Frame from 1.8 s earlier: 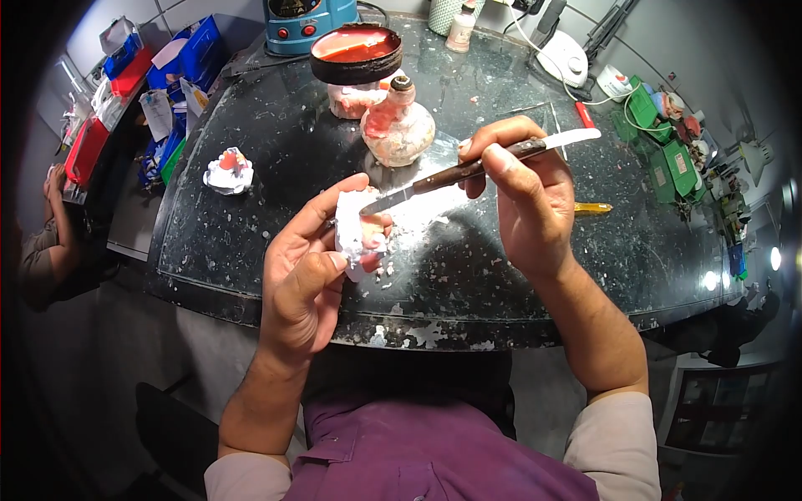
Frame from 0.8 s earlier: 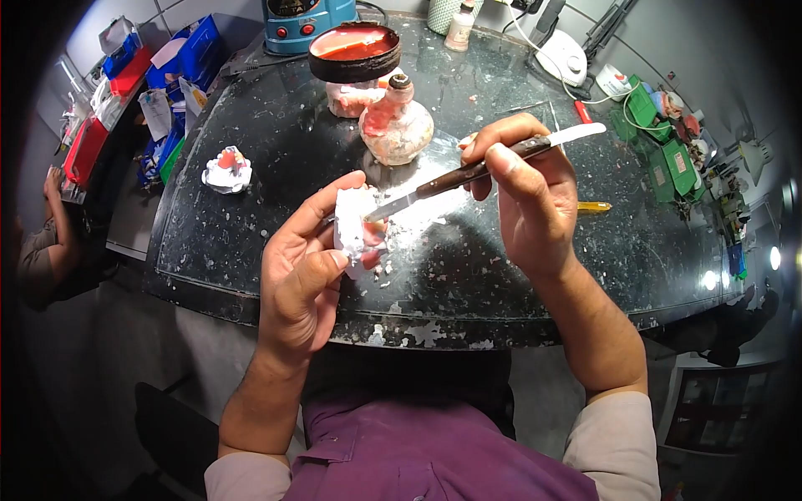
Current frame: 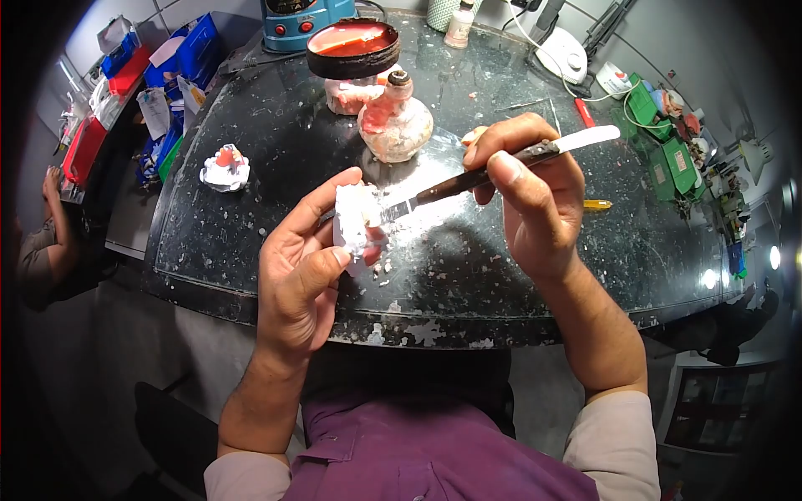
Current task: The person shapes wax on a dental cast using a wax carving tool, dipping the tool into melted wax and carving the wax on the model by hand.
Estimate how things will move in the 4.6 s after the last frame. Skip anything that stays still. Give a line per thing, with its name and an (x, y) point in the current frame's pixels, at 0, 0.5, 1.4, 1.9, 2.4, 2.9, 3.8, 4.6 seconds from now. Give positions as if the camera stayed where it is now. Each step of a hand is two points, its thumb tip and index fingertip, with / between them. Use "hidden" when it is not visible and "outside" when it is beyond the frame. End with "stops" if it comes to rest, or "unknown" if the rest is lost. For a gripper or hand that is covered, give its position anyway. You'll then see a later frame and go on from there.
wax knife with dark wooden handle: (487, 173) (492, 177) (493, 180) (495, 180) (494, 172) (494, 169) (540, 48) (516, 64)
left hand: (347, 247)/(354, 177) (351, 244)/(354, 176) (350, 243)/(355, 177) (347, 244)/(354, 178) (343, 241)/(354, 177) (343, 242)/(353, 178) (332, 240)/(356, 179) (321, 246)/(341, 169)
right hand: (503, 159)/(486, 156) (503, 164)/(487, 159) (508, 171)/(484, 164) (509, 168)/(489, 159) (510, 156)/(491, 153) (510, 156)/(493, 151) (576, 43)/(543, 35) (529, 53)/(513, 50)

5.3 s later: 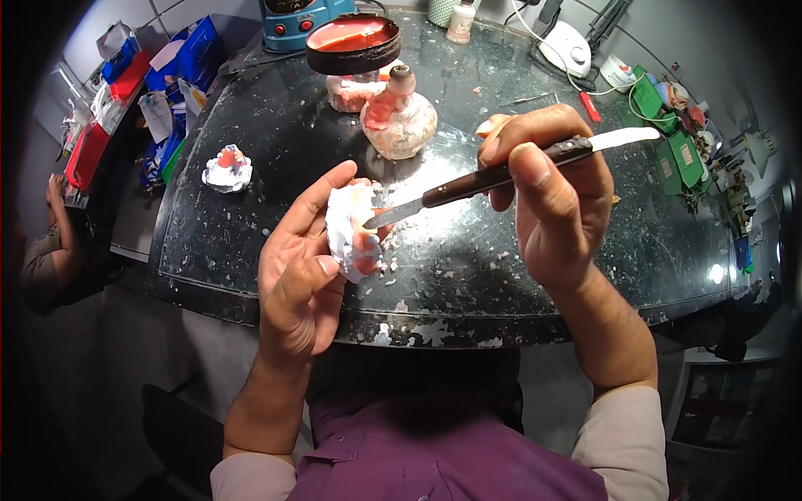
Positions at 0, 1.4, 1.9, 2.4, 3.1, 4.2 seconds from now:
wax knife with dark wooden handle: (508, 173) (503, 173) (500, 3) (500, 86) (501, 168) (499, 171)
left hand: (336, 249)/(346, 168) (331, 251)/(347, 166) (327, 250)/(344, 166) (345, 267)/(353, 172) stops
right hand: (522, 157)/(510, 145) (523, 153)/(504, 149) outside (527, 78)/(502, 75) (521, 151)/(499, 148) (523, 155)/(496, 150)

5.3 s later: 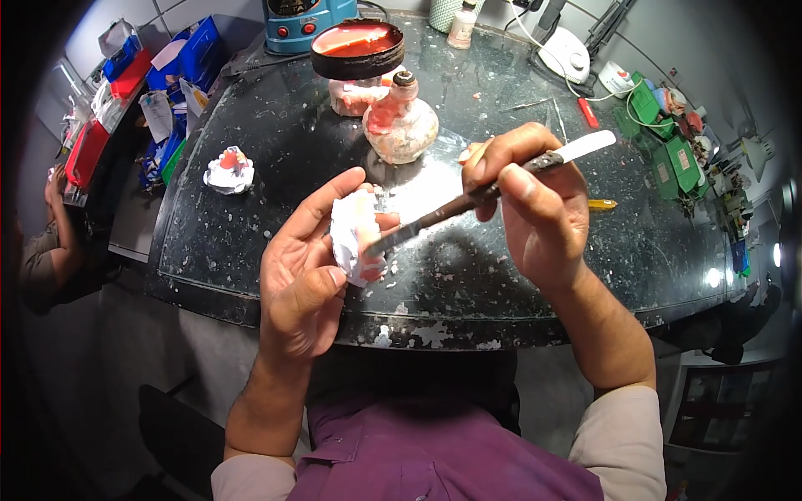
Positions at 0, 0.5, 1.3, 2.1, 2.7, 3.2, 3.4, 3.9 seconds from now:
white dental cast with pink wax and teeth: (356, 235) (334, 229) (350, 222) (355, 218) stops
wax knife with dark wooden handle: (497, 187) (490, 8) (528, 101) (493, 164) (494, 168) (496, 170) (489, 165) (487, 165)
left hand: (351, 267)/(354, 176) (300, 226)/(360, 183) (371, 249)/(360, 186) (383, 244)/(360, 178) (384, 244)/(361, 178) (386, 244)/(360, 178) stops
right hand: (511, 176)/(487, 164) outside (560, 95)/(535, 84) (513, 147)/(488, 146) unknown

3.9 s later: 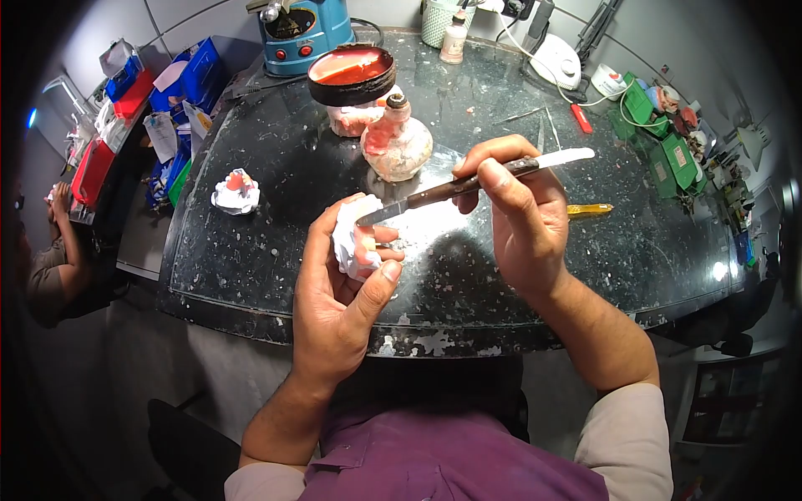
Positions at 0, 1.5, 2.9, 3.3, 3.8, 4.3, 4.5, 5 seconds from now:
wax knife with dark wooden handle: (474, 182) (483, 174) (471, 183) (476, 186) (484, 167) (506, 28) (467, 36) (489, 102)
left hand: (391, 259)/(361, 198) (403, 254)/(368, 202) (399, 252)/(367, 206) (399, 251)/(369, 205) (386, 256)/(356, 198) (379, 247)/(364, 197) (381, 246)/(365, 198) (398, 260)/(357, 199)
right hand: (492, 170)/(470, 169) (501, 156)/(479, 156) (493, 164)/(468, 167) (498, 165)/(472, 166) (527, 139)/(501, 138) (513, 11)/(491, 14) (462, 24)/(447, 28) (519, 95)/(493, 92)

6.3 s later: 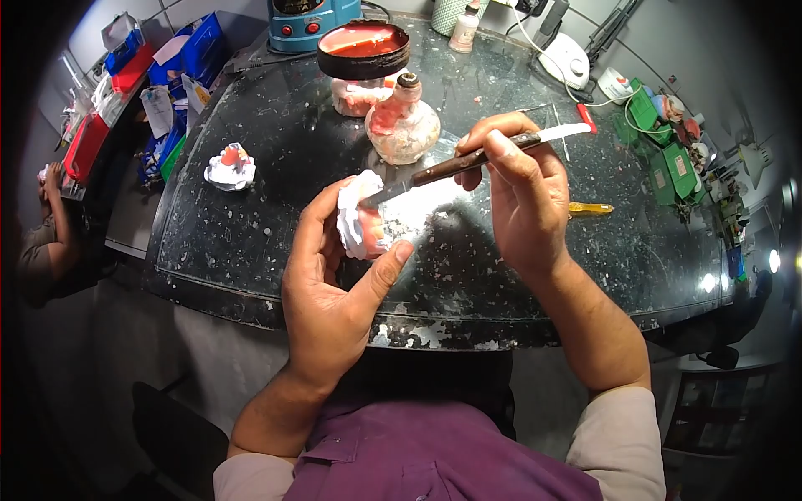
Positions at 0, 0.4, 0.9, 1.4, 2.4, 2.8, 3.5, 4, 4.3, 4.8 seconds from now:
wax knife with dark wooden handle: (477, 158) (484, 160) (486, 152) (526, 58) (507, 83) (497, 124) (474, 164) (476, 162) (481, 164) (490, 158)
left hand: (406, 247)/(359, 180) (406, 249)/(356, 179) (408, 248)/(359, 179) (407, 247)/(363, 178) (411, 254)/(363, 191) (402, 252)/(344, 188) (404, 251)/(347, 190) (404, 251)/(351, 188) unknown
right hand: (502, 140)/(475, 142) (507, 142)/(483, 143) (510, 132)/(485, 136) (562, 51)/(529, 42) (537, 78)/(510, 72) (537, 110)/(504, 108) (498, 143)/(471, 148) (503, 138)/(474, 145) (507, 140)/(477, 147) (516, 137)/(486, 142)

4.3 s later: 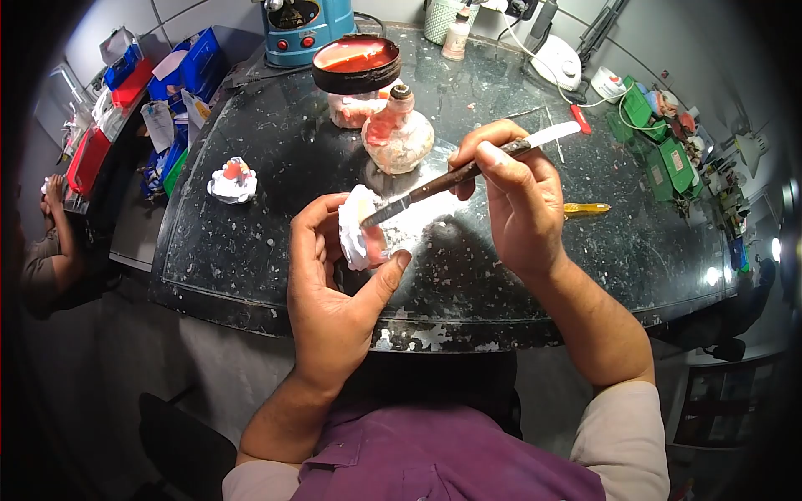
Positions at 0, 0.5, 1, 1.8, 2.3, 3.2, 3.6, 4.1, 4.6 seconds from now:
wax knife with dark wooden handle: (470, 170) (478, 164) (479, 166) (473, 155) (469, 164) (470, 37) (496, 126) (481, 167) (475, 169)
right hand: (494, 146)/(467, 154) (503, 143)/(475, 149) (501, 146)/(476, 152) (496, 135)/(472, 139) (491, 142)/(464, 149) (500, 24)/(475, 25) (528, 111)/(497, 112) (501, 150)/(477, 150) (498, 152)/(474, 156)

